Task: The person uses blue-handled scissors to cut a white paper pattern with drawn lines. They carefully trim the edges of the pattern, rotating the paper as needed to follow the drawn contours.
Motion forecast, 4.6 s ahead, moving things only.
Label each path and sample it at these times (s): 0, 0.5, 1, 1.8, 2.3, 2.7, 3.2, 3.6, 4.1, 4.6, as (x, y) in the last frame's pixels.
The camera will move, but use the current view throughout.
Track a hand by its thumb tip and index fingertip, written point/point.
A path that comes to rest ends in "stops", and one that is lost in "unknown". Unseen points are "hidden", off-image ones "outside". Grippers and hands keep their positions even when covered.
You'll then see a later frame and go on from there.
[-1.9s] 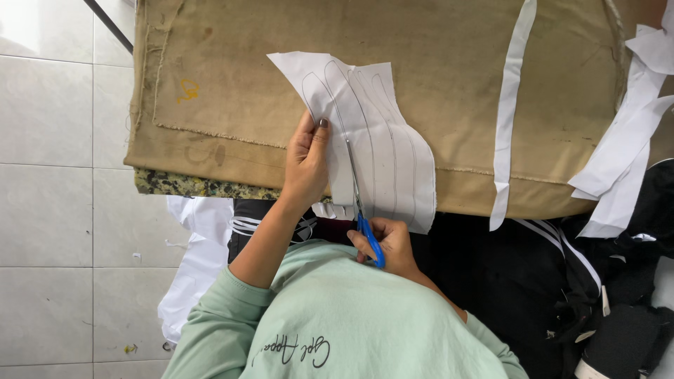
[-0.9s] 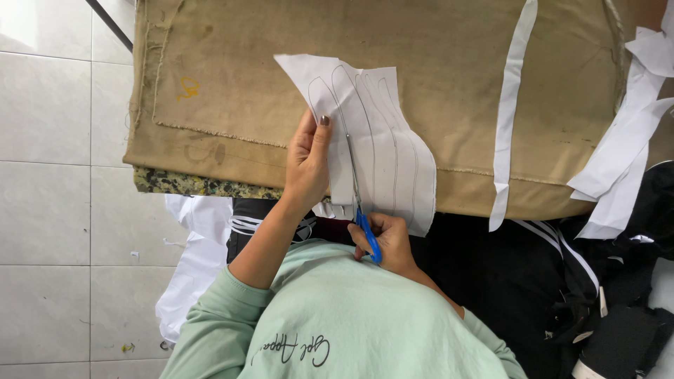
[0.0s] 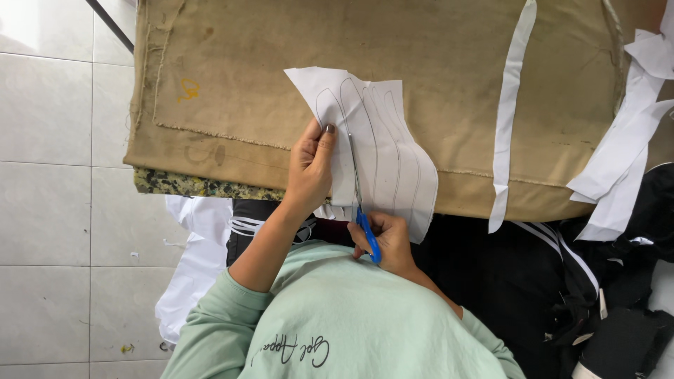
blue-handled scissors: (359, 210) (364, 205) (360, 208) (364, 205) (367, 202) (371, 200) (371, 201) (373, 199) (377, 196) (378, 190)
white pattern sheet with drawn lines: (378, 151) (379, 156) (378, 155) (382, 159) (385, 160) (387, 164) (388, 166) (392, 168) (396, 171) (404, 173)
left hand: (327, 125)/(335, 101) (329, 132)/(339, 111) (326, 124)/(338, 103) (336, 130)/(348, 111) (340, 137)/(352, 118) (346, 145)/(358, 126) (341, 136)/(355, 119) (346, 143)/(360, 127) (349, 143)/(365, 127) (354, 154)/(371, 142)
right hand: (346, 225)/(359, 243) (349, 223)/(361, 237) (347, 227)/(361, 241) (349, 223)/(363, 239) (353, 219)/(366, 238) (356, 218)/(369, 235) (357, 220)/(368, 236) (359, 216)/(369, 233) (363, 214)/(375, 232) (367, 212)/(381, 227)

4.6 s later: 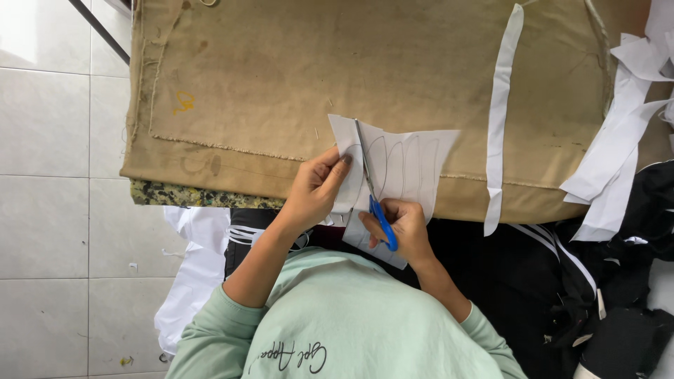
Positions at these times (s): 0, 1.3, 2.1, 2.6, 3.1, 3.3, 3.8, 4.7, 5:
blue-handled scissors: (373, 197) (558, 36) (492, 158) (480, 153) (473, 155) (471, 153) (452, 175) (413, 204) (412, 204)
white pattern sheet with drawn lines: (398, 179) (436, 115) (404, 103) stops
long white pattern strip: hidden (395, 232) (370, 209) (336, 130) (317, 126) (312, 126) (314, 127) stops
left hand: (348, 162)/(364, 150) (388, 239)/(397, 213) (305, 225)/(314, 193) (366, 212)/(378, 200) (405, 176)/(408, 160) (406, 182)/(407, 168) (393, 155)/(389, 149) (407, 151)/(402, 146) (407, 153)/(402, 147)
right hand: (362, 218)/(377, 233) (527, 34)/(562, 39) (445, 190)/(457, 185) (427, 170)/(442, 172) (420, 178)/(435, 177) (420, 180)/(436, 177) (426, 205)/(427, 202) (392, 239)/(395, 236) (390, 241)/(395, 238)

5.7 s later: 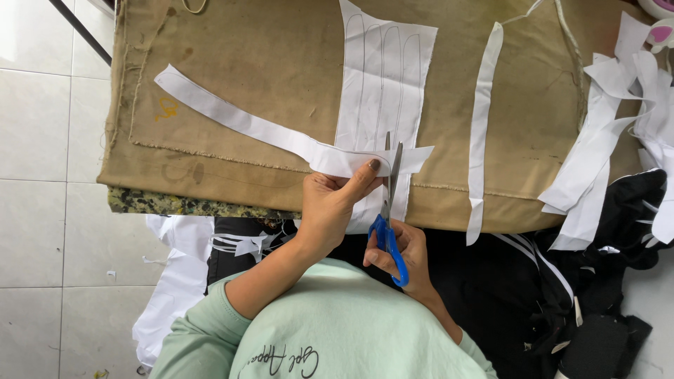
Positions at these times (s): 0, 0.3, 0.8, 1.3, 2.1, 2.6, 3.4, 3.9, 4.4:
blue-handled scissors: (385, 215) (386, 216) (386, 219) (385, 221) (384, 226) (384, 230) (370, 233) stops
left hand: (382, 163)/(377, 156) (382, 163)/(377, 157) (381, 167)/(377, 160) (378, 171)/(374, 166) (366, 180)/(360, 177) (367, 181)/(361, 178) (344, 173)/(331, 143) (360, 180)/(329, 139) (362, 184)/(333, 142)
right hand: (362, 251)/(367, 252) (362, 252)/(368, 252) (365, 251)/(370, 258) (366, 251)/(372, 258) (369, 255)/(377, 264) (372, 256)/(382, 266) (353, 261)/(367, 278) (352, 259)/(363, 275) (351, 261)/(361, 267)

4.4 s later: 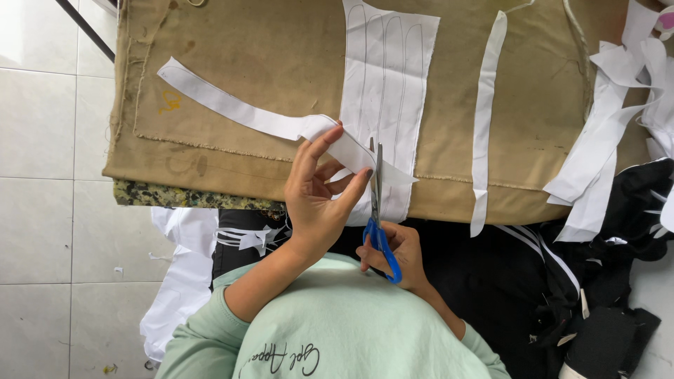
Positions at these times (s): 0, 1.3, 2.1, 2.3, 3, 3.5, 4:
long white pattern strip: (281, 126) (280, 125) (277, 123) (277, 124) (289, 108) stops
left hand: (365, 170)/(336, 128) (359, 176)/(337, 131) (351, 180)/(338, 135) (353, 183)/(340, 135) (353, 184)/(340, 140) (357, 187)/(344, 138) (359, 195)/(348, 146)
right hand: (355, 250)/(365, 256) (370, 247)/(380, 259) (373, 248)/(388, 261) (373, 249)/(387, 262) (367, 257)/(382, 263) stops

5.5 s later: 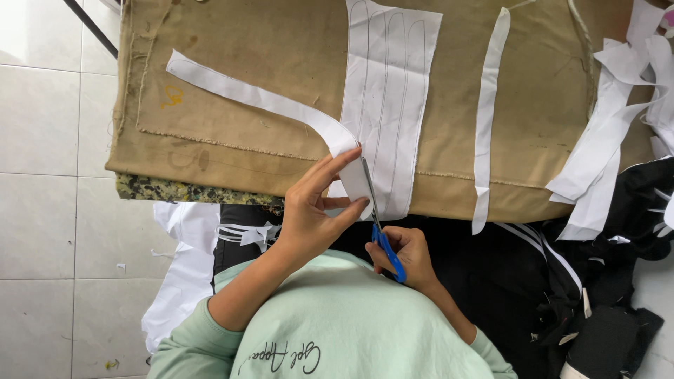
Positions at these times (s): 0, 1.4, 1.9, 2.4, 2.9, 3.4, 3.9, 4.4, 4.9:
long white pattern strip: (296, 111) (294, 111) (315, 115) stops
left hand: (364, 199)/(356, 151) (348, 165)/(341, 125) (354, 182)/(347, 131) (355, 184)/(350, 134) (354, 183)/(348, 133) (359, 189)/(352, 137) (356, 185)/(348, 132) (357, 187)/(352, 134) (357, 180)/(343, 123)

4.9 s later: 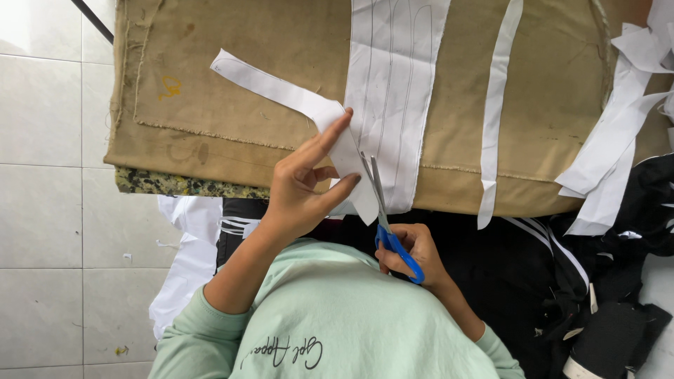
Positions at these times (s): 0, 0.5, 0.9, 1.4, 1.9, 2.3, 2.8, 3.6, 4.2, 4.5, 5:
long white pattern strip: (317, 107) (313, 104) (318, 107) (320, 108) (323, 108) (325, 109) (327, 110) (328, 109) (326, 109) (329, 111) (331, 112)
left hand: (359, 175)/(344, 116) (346, 163)/(333, 118) (338, 162)/(334, 122) (357, 173)/(338, 116) (365, 182)/(351, 127) (367, 187)/(356, 129) (370, 186)/(360, 131) (357, 173)/(354, 135) (359, 175)/(345, 129) (366, 176)/(352, 129) (368, 181)/(355, 130)

